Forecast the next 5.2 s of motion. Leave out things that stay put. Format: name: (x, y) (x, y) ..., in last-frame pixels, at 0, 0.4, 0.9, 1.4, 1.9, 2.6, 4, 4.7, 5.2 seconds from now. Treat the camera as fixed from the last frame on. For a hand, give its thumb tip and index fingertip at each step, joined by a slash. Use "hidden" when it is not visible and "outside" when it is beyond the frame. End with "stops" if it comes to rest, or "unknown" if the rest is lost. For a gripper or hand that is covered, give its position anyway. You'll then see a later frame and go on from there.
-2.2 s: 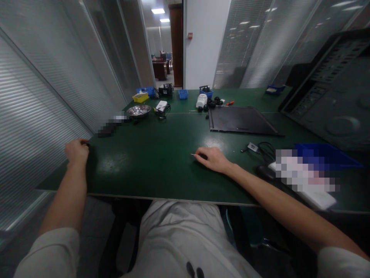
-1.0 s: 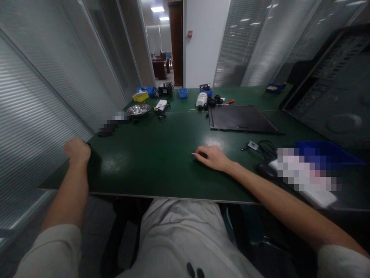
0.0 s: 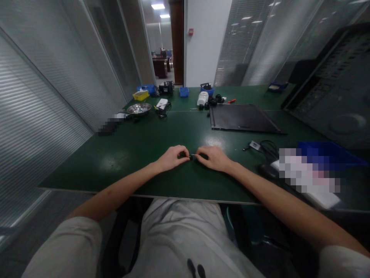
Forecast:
small black plastic part: (191, 158) (190, 158) (191, 158) (191, 158) (190, 157) (189, 158) (187, 155) (97, 142) (87, 145)
left hand: (190, 160)/(188, 158) (190, 160)/(192, 156) (190, 158)/(191, 157) (189, 158)/(191, 156) (191, 160)/(192, 159) (187, 156)/(190, 156) (185, 157)/(186, 159) (103, 140)/(105, 138) (87, 144)/(86, 143)

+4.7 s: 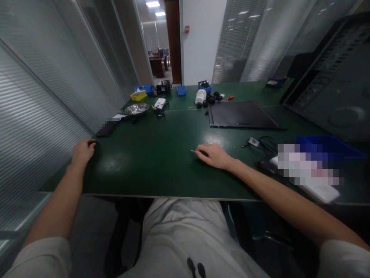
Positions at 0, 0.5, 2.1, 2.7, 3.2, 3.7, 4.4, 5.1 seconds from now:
small black plastic part: (95, 144) (85, 147) hidden (115, 136) (188, 158) stops
left hand: (101, 142)/(103, 140) (85, 147)/(84, 146) unknown
right hand: (197, 153)/(197, 155) (197, 154)/(198, 155) (197, 154)/(197, 155) (196, 154)/(197, 156) (196, 155)/(196, 156) (195, 159)/(197, 159) (193, 159)/(195, 158) (191, 161)/(193, 160)

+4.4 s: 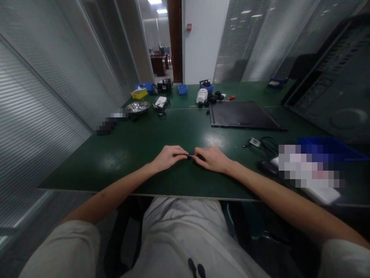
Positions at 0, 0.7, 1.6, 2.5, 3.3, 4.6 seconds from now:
thin silver pin tool: (191, 155) hidden (195, 145) (195, 147) stops
small black plastic part: (189, 158) (190, 158) (189, 160) (92, 142) (89, 145) (100, 138)
left hand: (187, 158)/(190, 156) (189, 159)/(192, 159) (189, 162)/(191, 159) (94, 143)/(92, 142) (87, 143)/(89, 144) (100, 138)/(99, 139)
right hand: (194, 158)/(196, 158) (191, 160)/(194, 159) (199, 149)/(200, 151) (199, 150)/(199, 151) stops

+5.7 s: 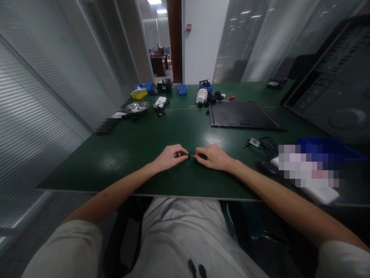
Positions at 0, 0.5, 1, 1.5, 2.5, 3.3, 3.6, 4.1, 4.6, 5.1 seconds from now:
small black plastic part: (189, 157) (190, 156) (190, 157) (188, 157) (184, 155) (102, 139) (94, 141) (103, 141) (99, 141) (95, 142)
left hand: (188, 158)/(189, 155) (187, 157)/(189, 155) (190, 158)/(192, 158) (185, 153)/(187, 153) (184, 157)/(185, 155) (102, 140)/(101, 140) (94, 140)/(93, 140) (103, 142)/(101, 137) unknown

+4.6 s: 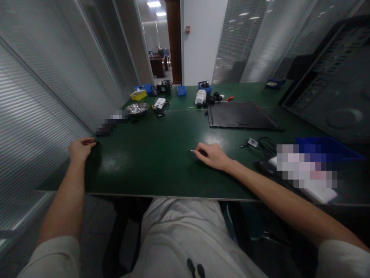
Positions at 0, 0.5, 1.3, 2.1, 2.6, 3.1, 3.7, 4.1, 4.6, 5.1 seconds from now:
thin silver pin tool: (192, 151) (192, 150) (192, 150) (191, 153) (189, 156) (189, 158) hidden hidden hidden hidden
small black plastic part: (99, 143) (94, 143) (93, 143) (184, 156) (186, 158) (186, 159) (187, 159) (187, 158) (187, 155) (183, 157)
right hand: (196, 153)/(197, 154) (195, 153)/(197, 154) (195, 154)/(198, 154) (194, 155)/(196, 155) (193, 158)/(195, 159) (192, 160)/(194, 160) stops

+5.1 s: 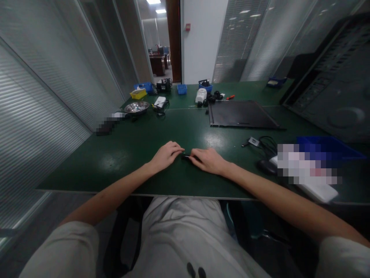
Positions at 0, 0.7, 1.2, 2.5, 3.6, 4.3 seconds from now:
small black plastic part: (184, 156) (186, 157) (158, 144) (92, 144) stops
left hand: (182, 152)/(186, 152) (186, 159)/(188, 156) (157, 146)/(159, 143) (91, 144)/(90, 141) (92, 143)/(90, 144) (92, 143)/(89, 145)
right hand: (191, 158)/(193, 158) (195, 151)/(197, 152) stops

